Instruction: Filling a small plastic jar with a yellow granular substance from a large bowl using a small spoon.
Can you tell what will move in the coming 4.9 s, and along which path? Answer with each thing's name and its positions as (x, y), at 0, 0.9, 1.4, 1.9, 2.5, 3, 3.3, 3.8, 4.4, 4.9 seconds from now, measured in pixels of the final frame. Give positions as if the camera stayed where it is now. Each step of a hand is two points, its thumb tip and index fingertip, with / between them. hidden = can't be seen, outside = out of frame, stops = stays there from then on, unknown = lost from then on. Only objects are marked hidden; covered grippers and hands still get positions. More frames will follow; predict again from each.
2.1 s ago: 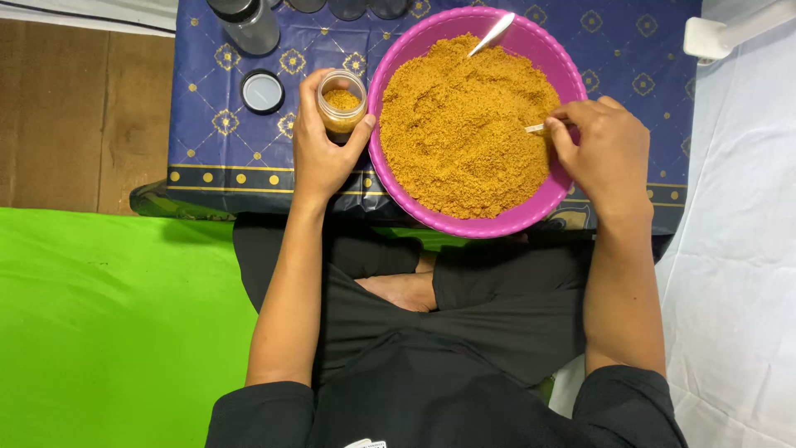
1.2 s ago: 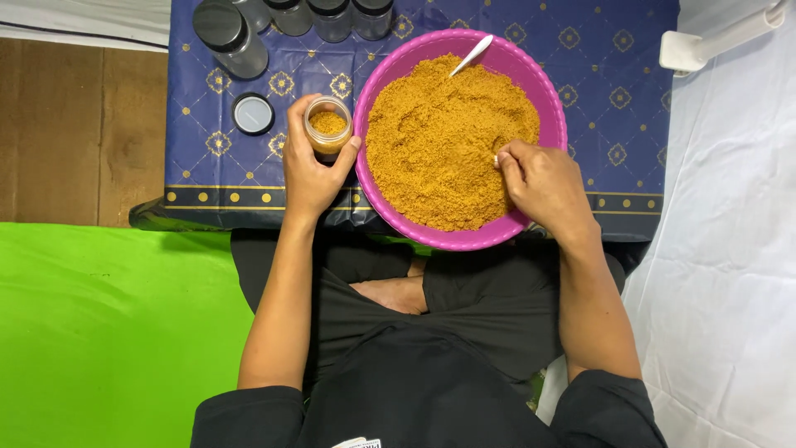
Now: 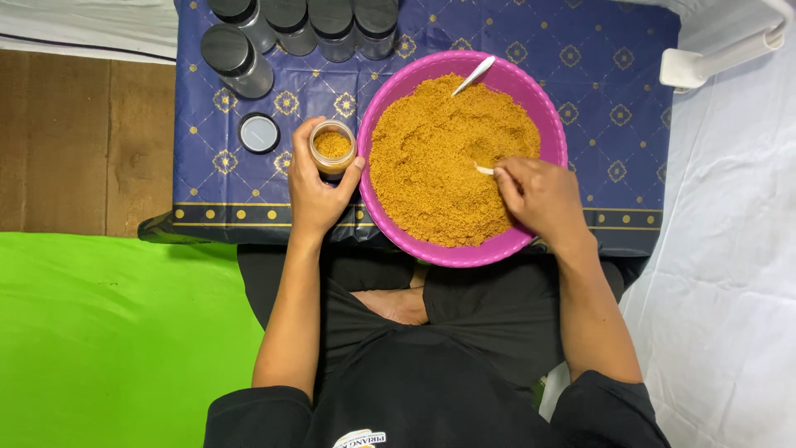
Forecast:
open clear plastic jar with yellow granules: (332, 148) (325, 152) (333, 151) (380, 169) (388, 171) (325, 155) (334, 156) (340, 161) (342, 162) (385, 133)
small white plastic spoon: (486, 171) (493, 158) (501, 157) (461, 167) (462, 156) (489, 165) (487, 169) (469, 149) (408, 147) (500, 154)
left hand: (362, 162)/(323, 122) (361, 165)/(315, 123) (362, 168)/(319, 120) (411, 189)/(374, 136) (420, 188)/(382, 139) (357, 170)/(310, 125) (362, 174)/(318, 130) (372, 177)/(325, 137) (376, 182)/(325, 145) (406, 160)/(370, 103)
right hand: (504, 172)/(499, 173) (515, 161)/(505, 165) (520, 162)/(511, 170) (484, 168)/(472, 177) (486, 163)/(474, 161) (504, 171)/(497, 173) (507, 173)/(499, 178) (489, 153)/(477, 159) (434, 154)/(422, 151) (517, 159)/(510, 163)

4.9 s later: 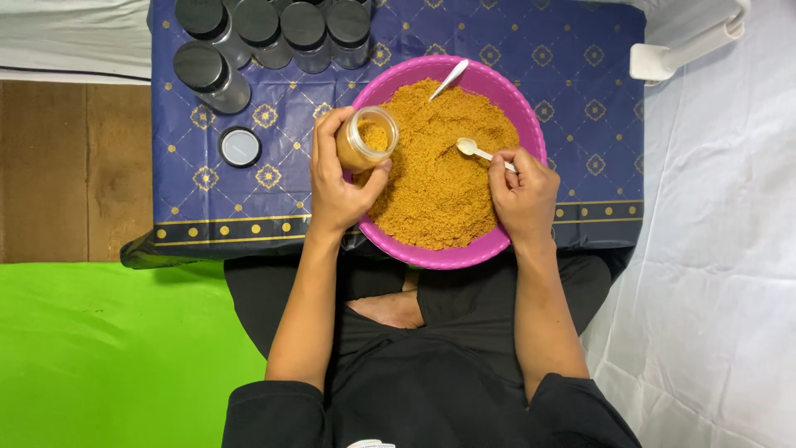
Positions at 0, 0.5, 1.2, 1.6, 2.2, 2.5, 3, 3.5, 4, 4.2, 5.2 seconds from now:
open clear plastic jar with yellow granules: (367, 138) (372, 144) (383, 140) (374, 142) (368, 150) (371, 151) (376, 154) (376, 158) (368, 154) (370, 151) (379, 163)
small white plastic spoon: (481, 153) (478, 163) (414, 143) (482, 147) (479, 166) (480, 162) (482, 155) (421, 153) (483, 154) (473, 165) (425, 153)
left hand: (390, 163)/(351, 109) (397, 171)/(355, 113) (398, 168)/(373, 111) (397, 169)/(364, 115) (393, 180)/(353, 121) (386, 182)/(363, 120) (393, 184)/(365, 127) (396, 186)/(367, 129) (395, 187)/(365, 124) (392, 186)/(366, 121) (394, 191)/(375, 131)
right hand: (498, 158)/(492, 162) (494, 164)/(488, 171) (443, 144)/(429, 144) (501, 152)/(490, 154) (497, 167)/(489, 172) (499, 165)/(490, 171) (501, 159)/(490, 165) (446, 155)/(435, 156) (500, 159)/(492, 163) (494, 164)/(488, 169) (450, 158)/(439, 157)

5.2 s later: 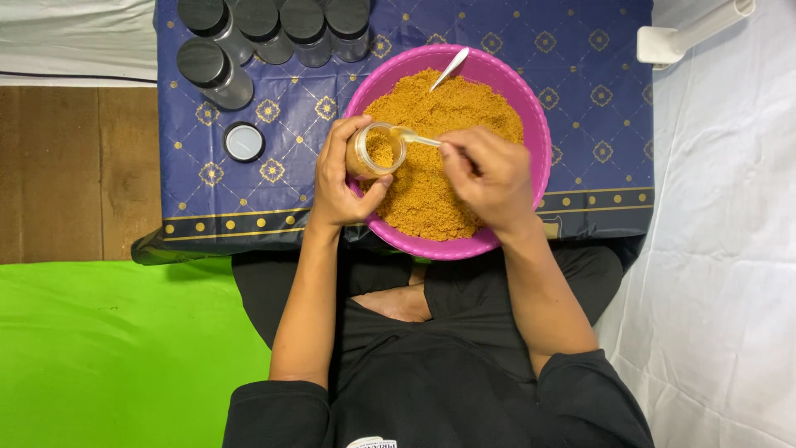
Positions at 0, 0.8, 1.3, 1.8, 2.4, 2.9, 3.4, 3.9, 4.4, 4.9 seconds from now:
small white plastic spoon: (420, 139) (481, 147) (478, 153) (456, 142) (485, 142) (476, 155) (485, 142) (415, 143) (484, 144) (479, 150)
right hand: (446, 143)/(434, 144) (502, 151)/(491, 153) (495, 156)/(487, 161) (477, 142)/(467, 146) (505, 143)/(494, 149) (492, 155)/(485, 162) (502, 144)/(492, 149) (437, 145)/(427, 144) (505, 148)/(496, 150) (500, 151)/(489, 153)

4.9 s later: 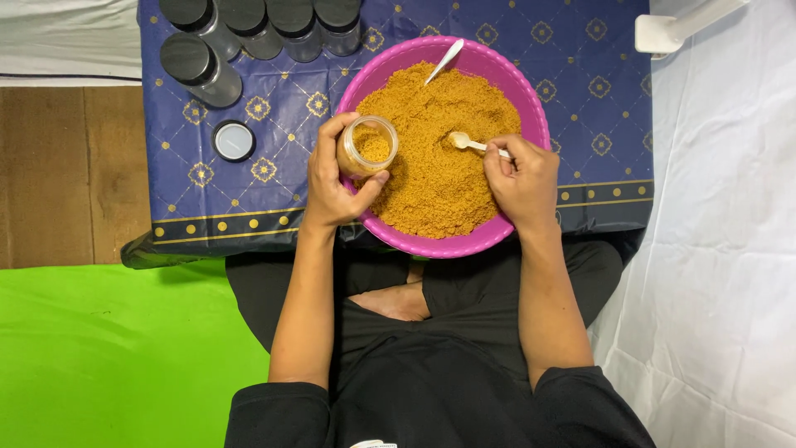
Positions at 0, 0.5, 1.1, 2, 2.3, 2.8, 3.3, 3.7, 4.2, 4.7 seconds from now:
small white plastic spoon: (475, 146) (478, 143) (441, 138) (468, 150) (477, 142) (402, 150) (474, 147) (473, 144) (478, 143) (402, 150)
right hand: (496, 147)/(485, 149) (497, 144)/(487, 149) (466, 142)/(454, 140) (488, 149)/(480, 154) (499, 143)/(486, 147) (430, 155)/(419, 152) (494, 148)/(487, 154) (493, 149)/(483, 153) (498, 146)/(485, 154) (428, 156)/(414, 154)

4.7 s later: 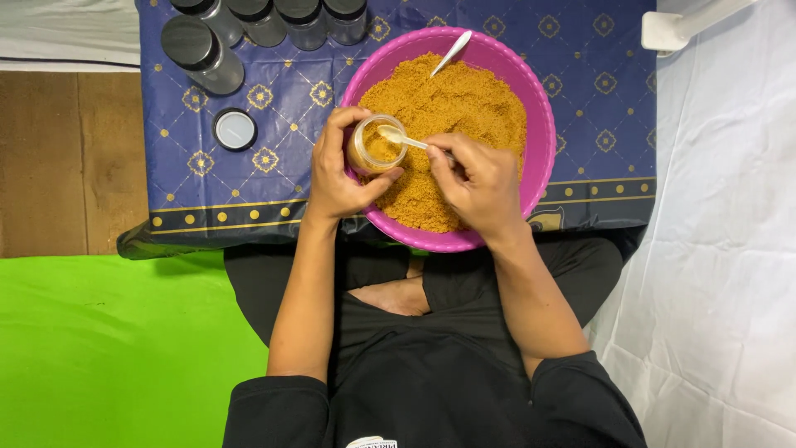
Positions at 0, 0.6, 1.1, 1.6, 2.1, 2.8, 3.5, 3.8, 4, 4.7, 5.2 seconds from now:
small white plastic spoon: (408, 141) (486, 131) (472, 142) (495, 116) (442, 120) (482, 133) (488, 115) (401, 149) (449, 130) (469, 144) (490, 119)
right hand: (434, 147)/(421, 144) (508, 138)/(496, 145) (493, 145)/(484, 152) (517, 121)/(503, 126) (470, 124)/(456, 122) (502, 137)/(496, 143) (511, 121)/(495, 125) (429, 152)/(413, 151) (475, 132)/(461, 132) (490, 142)/(483, 147) (512, 124)/(499, 130)

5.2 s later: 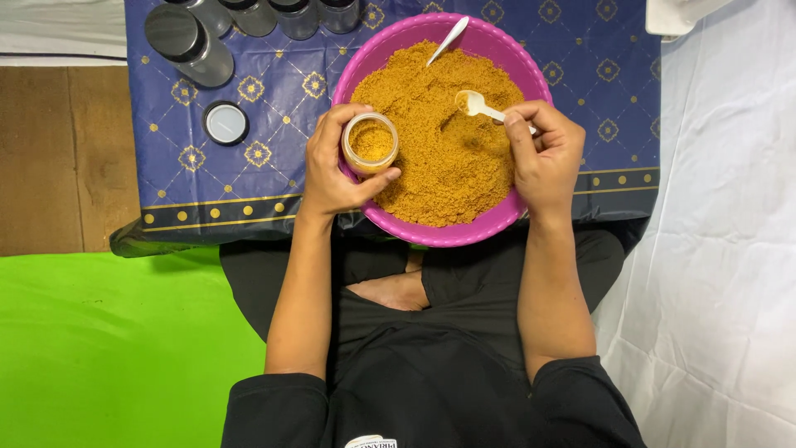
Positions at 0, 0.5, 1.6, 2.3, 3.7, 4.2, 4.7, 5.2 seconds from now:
open clear plastic jar with yellow granules: (369, 143) (370, 145) (366, 123) (376, 120) (379, 121) (386, 123) (321, 114) (288, 134)
small white plastic spoon: (489, 111) (393, 140) (474, 124) (479, 122) (462, 134) (436, 103) (499, 90) (533, 106)
left hand: (400, 173)/(368, 112) (400, 175)/(375, 112) (399, 143)/(359, 92) (411, 144)/(370, 88) (405, 151)/(375, 87) (411, 148)/(384, 90) (363, 136)/(321, 75) (324, 145)/(276, 103)
right hand: (511, 115)/(498, 122) (416, 147)/(406, 143) (494, 127)/(490, 124) (497, 122)/(490, 127) (482, 132)/(475, 138) (460, 102)/(452, 106) (522, 91)/(508, 92) (556, 104)/(555, 97)

